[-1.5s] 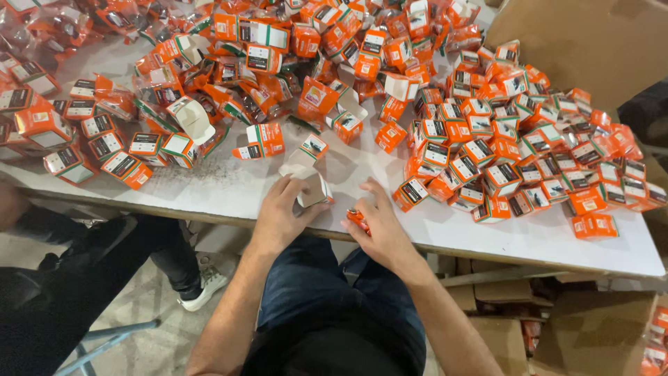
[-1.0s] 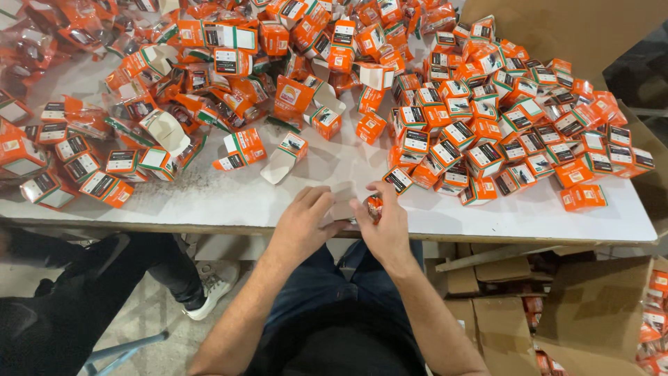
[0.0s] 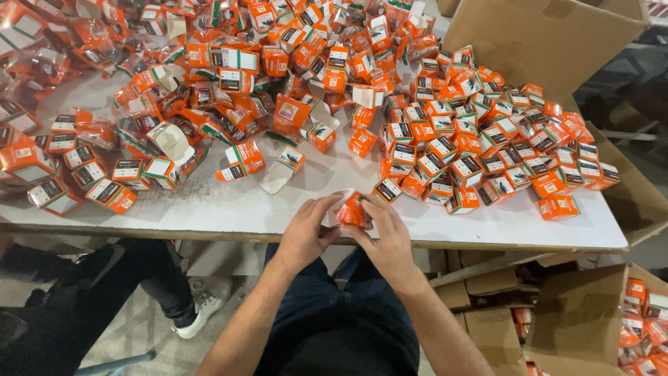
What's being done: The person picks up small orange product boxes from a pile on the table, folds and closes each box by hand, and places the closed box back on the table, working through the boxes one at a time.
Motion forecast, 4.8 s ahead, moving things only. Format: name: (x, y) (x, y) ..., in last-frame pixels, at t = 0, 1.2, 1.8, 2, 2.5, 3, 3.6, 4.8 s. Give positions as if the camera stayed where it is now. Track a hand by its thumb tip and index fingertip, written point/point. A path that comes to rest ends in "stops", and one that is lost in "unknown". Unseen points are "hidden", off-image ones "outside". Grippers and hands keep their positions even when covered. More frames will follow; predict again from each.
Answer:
small orange product box: (342, 212) (346, 209) (345, 208) (347, 214) (346, 214) (360, 230) (430, 206) (430, 206)
small orange product box: (286, 165) (286, 165) (286, 165) (286, 165) (286, 165) (286, 165) (286, 165) (315, 192)
orange and clear plastic packet: (289, 117) (289, 117) (289, 117) (289, 117) (289, 117) (289, 117) (300, 106) (342, 214)
left hand: (338, 233)/(338, 194) (335, 230)/(337, 205) (337, 230)/(338, 216) (338, 231)/(329, 216) (340, 233)/(338, 214) (340, 228)/(336, 213) (296, 99)/(297, 76) (308, 191)/(307, 182)
right hand: (347, 230)/(366, 205) (350, 224)/(346, 205) (351, 215)/(358, 201) (355, 227)/(346, 212) (352, 225)/(347, 213) (363, 246)/(364, 230) (412, 230)/(416, 218) (349, 215)/(341, 207)

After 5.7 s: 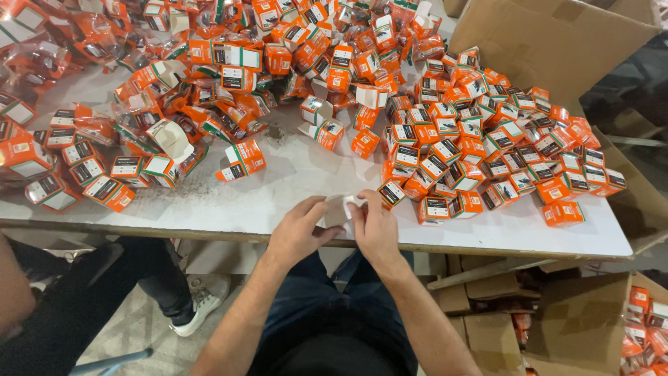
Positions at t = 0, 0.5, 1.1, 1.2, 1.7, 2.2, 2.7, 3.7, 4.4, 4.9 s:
small orange product box: (338, 212) (339, 210) (339, 207) (338, 205) (342, 209) (341, 206) (343, 214) (338, 218) (415, 205) (414, 197)
orange and clear plastic packet: (361, 212) (357, 212) (342, 211) hidden hidden hidden hidden hidden hidden hidden
left hand: (339, 231)/(328, 206) (341, 229)/(337, 189) (345, 227)/(334, 207) (340, 228)/(333, 207) (335, 230)/(336, 208) (329, 227)/(331, 211) (335, 234)/(337, 219) (336, 235)/(334, 217) (312, 174)/(307, 163) (355, 88)/(358, 88)
right hand: (350, 206)/(362, 192) (361, 236)/(362, 208) (344, 210)/(344, 199) (343, 216)/(345, 204) (344, 223)/(350, 194) (345, 229)/(345, 196) (350, 221)/(361, 192) (343, 228)/(341, 216) (414, 223)/(418, 211) (426, 215)/(430, 207)

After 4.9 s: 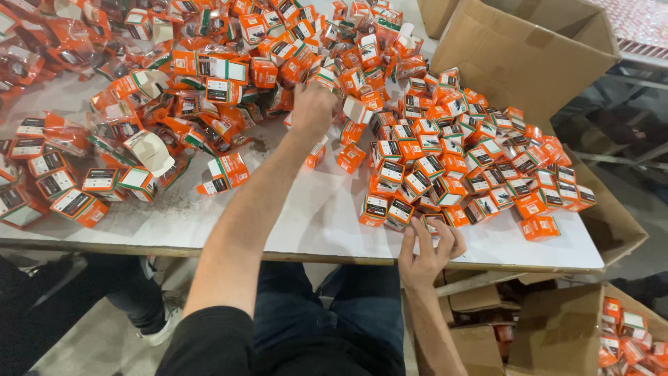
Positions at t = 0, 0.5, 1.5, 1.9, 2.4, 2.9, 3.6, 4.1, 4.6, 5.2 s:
small orange product box: (227, 173) (227, 173) (326, 224) (329, 221) (318, 220) (329, 224) (336, 222) (330, 225) (327, 223) (333, 229)
orange and clear plastic packet: hidden (314, 240) (357, 228) (350, 240) (323, 214) (332, 225) hidden hidden hidden hidden
left hand: (341, 103)/(344, 103) (310, 218)/(311, 206) (312, 244)/(316, 228) (324, 241)/(322, 212) (322, 243)/(319, 200) (328, 243)/(324, 214) (323, 244)/(326, 228) (324, 245)/(324, 230) (324, 245)/(324, 233) (326, 245)/(313, 230)
right hand: (410, 228)/(414, 221) (301, 251)/(316, 205) (346, 220)/(348, 207) (340, 245)/(351, 227) (327, 234)/(326, 218) (337, 234)/(339, 216) (338, 236)/(356, 210) (343, 236)/(359, 211) (338, 233)/(337, 219) (339, 239)/(338, 222)

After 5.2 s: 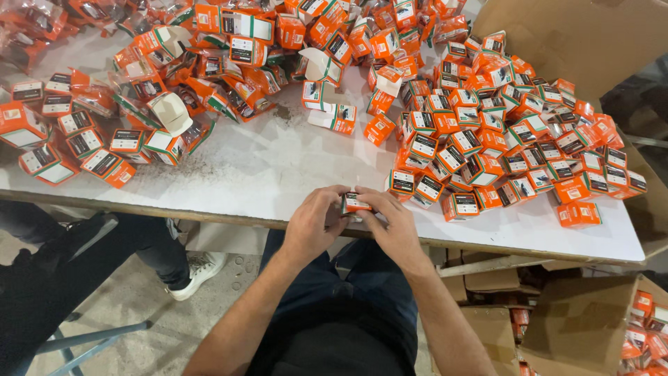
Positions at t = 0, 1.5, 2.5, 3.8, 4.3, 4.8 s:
small orange product box: (355, 203) (355, 202) (411, 199) stops
small orange product box: (338, 118) (338, 118) (338, 118) (341, 115) (353, 193) (353, 197)
small orange product box: (315, 95) (315, 95) (315, 95) (315, 95) (351, 163) (344, 154)
left hand: (347, 218)/(335, 203) (348, 222)/(350, 214) (242, 104)/(246, 90) (343, 121)/(343, 110) (331, 202)/(342, 195) (327, 200)/(342, 190)
right hand: (361, 213)/(361, 196) (366, 219)/(363, 208) (401, 209)/(412, 205) (366, 201)/(358, 198) (363, 185)/(371, 164) (348, 185)/(371, 146)

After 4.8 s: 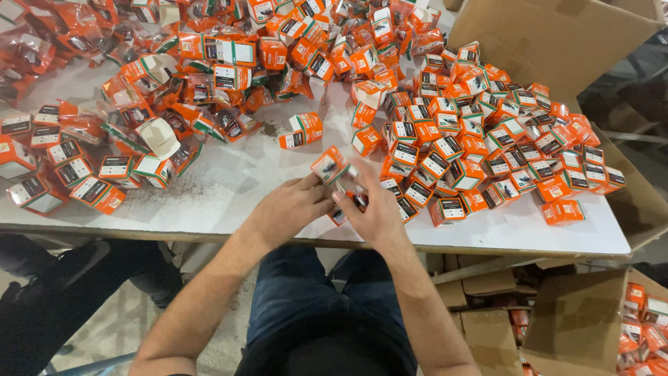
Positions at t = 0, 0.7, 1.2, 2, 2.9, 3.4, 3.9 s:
small orange product box: (342, 209) (330, 196) (328, 206) (338, 216) (336, 209) (333, 209) (339, 220)
orange and clear plastic packet: hidden (350, 191) (350, 210) (348, 213) hidden hidden hidden
left hand: (317, 214)/(333, 202) (311, 221)/(315, 212) (328, 227)/(313, 210) (336, 232)/(334, 204) (337, 234)/(324, 199) (327, 232)/(331, 215) (326, 237)/(320, 218)
right hand: (338, 197)/(357, 158) (336, 190)/(340, 176) (338, 207)/(347, 197) (343, 225)/(352, 202) (344, 232)/(341, 205) (350, 231)/(356, 205) (342, 236)/(336, 216)

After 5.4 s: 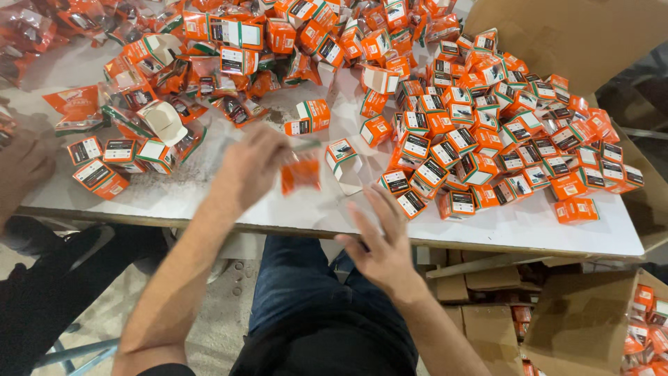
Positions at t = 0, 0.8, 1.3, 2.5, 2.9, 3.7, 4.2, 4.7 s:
small orange product box: (343, 161) (341, 165) (307, 169) (334, 197) stops
orange and clear plastic packet: (300, 171) (320, 202) (316, 199) (378, 197) (344, 190) (336, 201) hidden hidden
left hand: (284, 156)/(281, 149) (332, 167)/(355, 156) (309, 189)/(290, 155) (336, 217)/(324, 184) (342, 214)/(334, 178) (345, 216)/(339, 184) (333, 222)/(333, 199) (333, 217)/(333, 203)
right hand: (342, 232)/(356, 206) (323, 232)/(318, 208) (323, 210)/(316, 197) (364, 197)/(371, 178) (342, 204)/(352, 181) (350, 202)/(345, 188) (342, 207)/(343, 195) (349, 210)/(345, 190)

